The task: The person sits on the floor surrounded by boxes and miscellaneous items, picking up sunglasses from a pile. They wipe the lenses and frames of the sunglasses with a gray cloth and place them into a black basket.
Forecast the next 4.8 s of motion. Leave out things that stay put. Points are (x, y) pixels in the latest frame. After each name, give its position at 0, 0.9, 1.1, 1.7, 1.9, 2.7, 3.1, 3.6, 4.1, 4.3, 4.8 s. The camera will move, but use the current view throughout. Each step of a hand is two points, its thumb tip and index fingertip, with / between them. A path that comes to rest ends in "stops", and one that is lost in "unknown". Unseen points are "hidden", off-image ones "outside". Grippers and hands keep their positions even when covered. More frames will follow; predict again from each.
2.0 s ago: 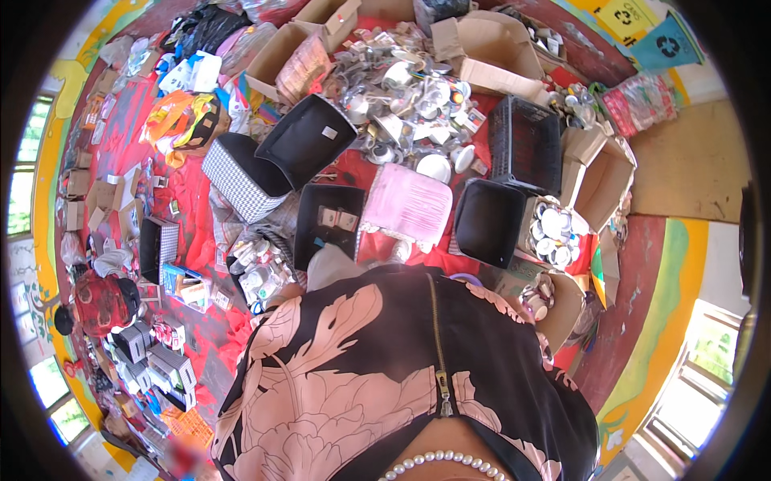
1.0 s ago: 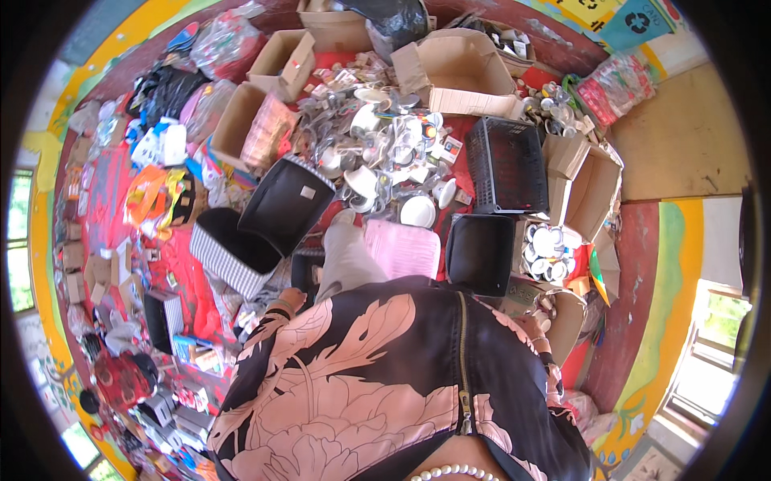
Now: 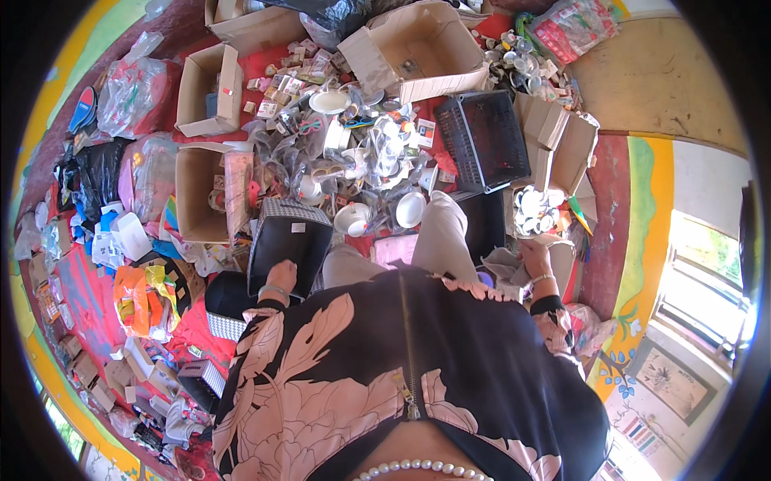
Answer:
gray cloth: (506, 263) hidden hidden hidden hidden (464, 232) (390, 215) (371, 211) (365, 217) (361, 217) (367, 224)
black houndstooth basket: (482, 224) (482, 224) (482, 224) hidden hidden hidden (473, 227) (493, 234) (458, 218) (463, 222) (474, 230)
left hand: (292, 265)/(290, 268) (399, 266)/(395, 265) (384, 244)/(381, 244) (377, 230)/(374, 236) (367, 212)/(360, 219) (455, 236)/(461, 202) (388, 215)/(388, 202) (366, 213)/(363, 202) (361, 218)/(356, 207) (360, 216)/(355, 205) (366, 225)/(362, 217)
right hand: (520, 242)/(517, 241) (488, 248)/(491, 251) (485, 253)/(484, 257) (417, 245)/(416, 236) (413, 249)/(412, 242) (477, 219)/(471, 210) (474, 248)/(485, 240) (532, 257)/(535, 252) (490, 227)/(492, 223) (504, 224)/(505, 222) (434, 221)/(442, 212)

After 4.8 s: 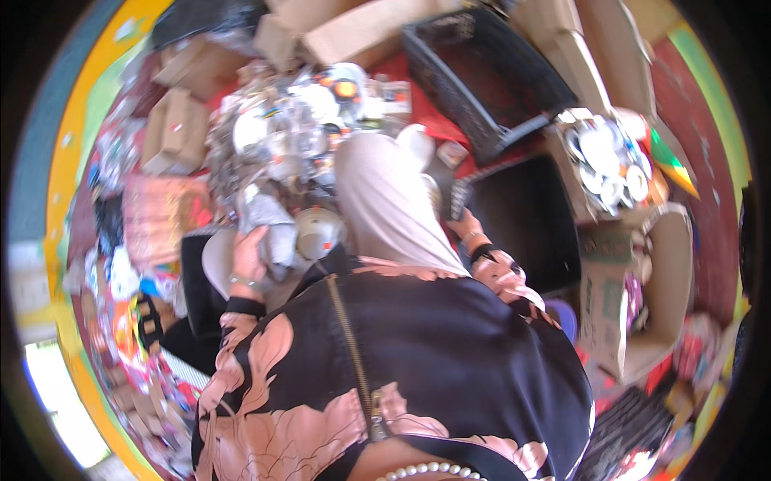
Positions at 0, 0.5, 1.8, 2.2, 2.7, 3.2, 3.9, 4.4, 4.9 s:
gray cloth: (270, 226) (285, 234) (296, 102) (223, 199) (200, 176) (212, 241) (199, 202) (219, 244) (298, 98)
sunglasses in clear plastic sleeve: hidden hidden (237, 175) (232, 195) (226, 221) (233, 215) (241, 239) (233, 237) (185, 278)
left hand: (263, 227)/(261, 216) (268, 225)/(266, 214) (236, 186)/(241, 165) (229, 206)/(242, 187) (206, 227)/(213, 210) (224, 241)/(223, 222) (215, 228)/(230, 207) (201, 249)/(224, 213) (179, 286)/(186, 268)
right hand: (445, 223)/(461, 209) (378, 126)/(359, 96) (309, 90)/(309, 87) (242, 194)/(222, 188) (200, 167)/(190, 158) (236, 242)/(219, 243) (220, 206)/(201, 198) (248, 255)/(227, 264) (303, 80)/(295, 71)

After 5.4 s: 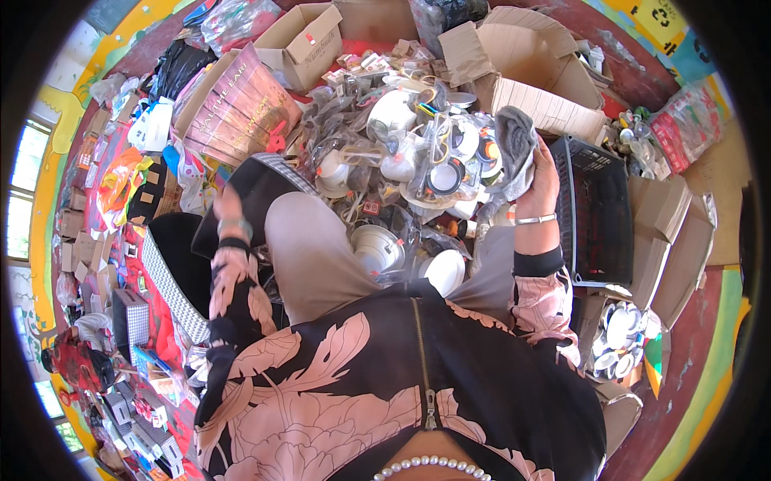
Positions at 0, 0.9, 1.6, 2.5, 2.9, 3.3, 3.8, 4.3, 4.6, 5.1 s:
gray cloth: (514, 150) (449, 137) (371, 210) (433, 220) (391, 189) (398, 241) (476, 192) (480, 178) (483, 176) (382, 164)
dark sunglasses in plastic sleeve: hidden (392, 151) (383, 283) (352, 183) (386, 230) (287, 184) hidden hidden hidden hidden
yellow-framed sunglasses: (363, 156) (363, 156) (363, 156) (363, 156) (363, 156) (363, 156) (363, 156) (363, 141) (364, 132) (387, 204)
left hand: (226, 186)/(229, 185) (374, 144)/(391, 134) (376, 221)/(395, 190) (347, 194)/(354, 164) (390, 242)/(384, 204) (293, 216)/(271, 195) (242, 177)/(231, 176) (359, 164)/(361, 157) (364, 142)/(366, 136) (381, 180)/(389, 164)
right hand: (529, 148)/(527, 133) (459, 163)/(466, 132) (388, 255)/(366, 246) (447, 223)/(432, 208) (421, 216)/(395, 191) (421, 245)/(406, 224) (491, 172)/(491, 149) (493, 163)/(492, 147) (496, 159)/(495, 140) (407, 188)/(387, 159)

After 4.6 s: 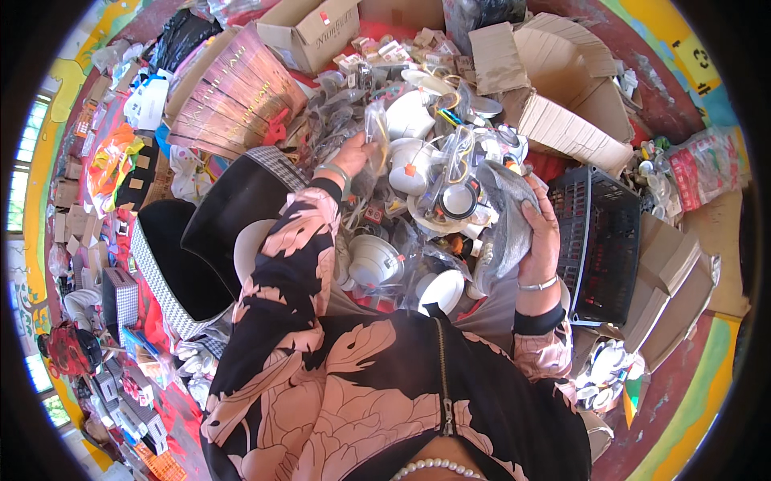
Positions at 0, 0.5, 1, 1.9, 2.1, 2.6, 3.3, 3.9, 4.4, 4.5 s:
gray cloth: (506, 219) (400, 215) (410, 239) (481, 220) (361, 265) (444, 269) (419, 236) (444, 219) (481, 254) (474, 228)
black houndstooth basket: (175, 267) (175, 267) (175, 267) (175, 267) (175, 267) (175, 267) (175, 267) (175, 267) (182, 253) (181, 267)
yellow-framed sunglasses: (376, 132) (396, 251) (410, 288) (374, 251) (365, 234) (366, 217) (403, 243) (273, 224) (260, 246) (260, 246)
left hand: (375, 145)/(377, 138) (394, 219)/(406, 199) (411, 280)/(430, 264) (366, 257)/(395, 231) (362, 255)/(389, 224) (335, 222)/(348, 199) (383, 264)/(393, 242) (247, 240)/(255, 227) (209, 291)/(210, 318) (219, 305)/(211, 315)
right hand: (525, 204)/(527, 179) (424, 242)/(407, 214) (455, 241)/(440, 226) (513, 223)/(522, 184) (396, 286)/(365, 277) (462, 272)/(462, 243) (437, 234)/(423, 206) (466, 223)/(460, 193) (497, 243)/(499, 218) (487, 229)/(489, 203)

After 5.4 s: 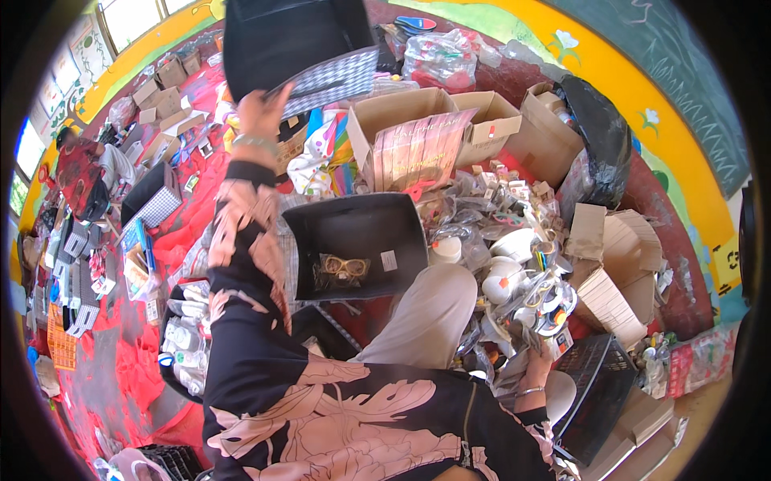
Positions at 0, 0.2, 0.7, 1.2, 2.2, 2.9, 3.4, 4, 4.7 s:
gray cloth: (520, 358) (516, 362) (509, 355) (509, 354) (528, 352) (527, 332) (528, 303) (577, 372) (603, 418)
black houndstooth basket: (301, 51) (371, 42) (406, 76) (394, 74) (398, 75) (403, 78) (446, 73) (640, 274) (623, 382)
left hand: (290, 85)/(274, 98) (376, 67)/(349, 76) (391, 102)/(400, 107) (368, 103)/(375, 100) (405, 124)/(423, 132) (396, 117)/(410, 119) (424, 70)/(441, 81) (593, 307)/(603, 293) (362, 286)/(355, 274)
right hand: (530, 348)/(536, 333) (526, 351)/(533, 337) (515, 350)/(520, 336) (514, 348)/(518, 334) (539, 322)/(532, 328) (483, 387)/(500, 370) (548, 283)/(549, 260) (613, 364)/(601, 352) (612, 411)/(607, 406)

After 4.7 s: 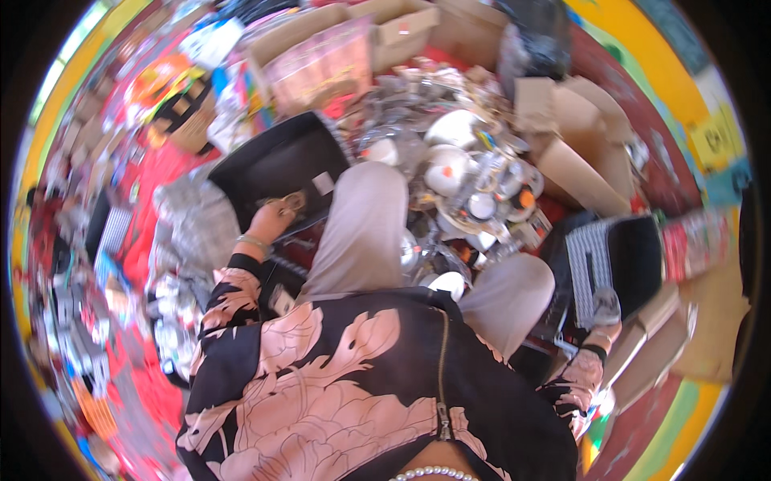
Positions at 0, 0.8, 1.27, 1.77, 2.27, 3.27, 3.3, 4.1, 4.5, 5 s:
gray cloth: (604, 309) (590, 279) (570, 257) (561, 249) (552, 254) (545, 252) (547, 251) (515, 232) (507, 233) (515, 177)
black houndstooth basket with white label: (281, 172) (282, 171) (212, 181) (192, 194) (205, 201) (245, 193) stops
black houndstooth basket: (617, 267) (617, 250) stops
sunglasses in clear plastic sleeve: hidden hidden hidden hidden hidden hidden hidden hidden (320, 173) (388, 147)
left hand: (295, 216)/(287, 207) (284, 224)/(286, 223) (170, 194)/(172, 191) (153, 218)/(154, 219) (221, 212)/(220, 214) (293, 204)/(289, 201) (297, 203)/(294, 201) (347, 191)/(327, 180) (313, 184)/(308, 174) (359, 147)/(409, 138)
right hand: (612, 300)/(605, 295) (610, 283)/(603, 274) (591, 253)/(580, 246) (583, 232)/(572, 230) (576, 232)/(571, 226) (569, 227)/(566, 222) (569, 228)/(566, 224) (535, 200)/(533, 195) (529, 198)/(521, 196) (537, 186)/(553, 151)

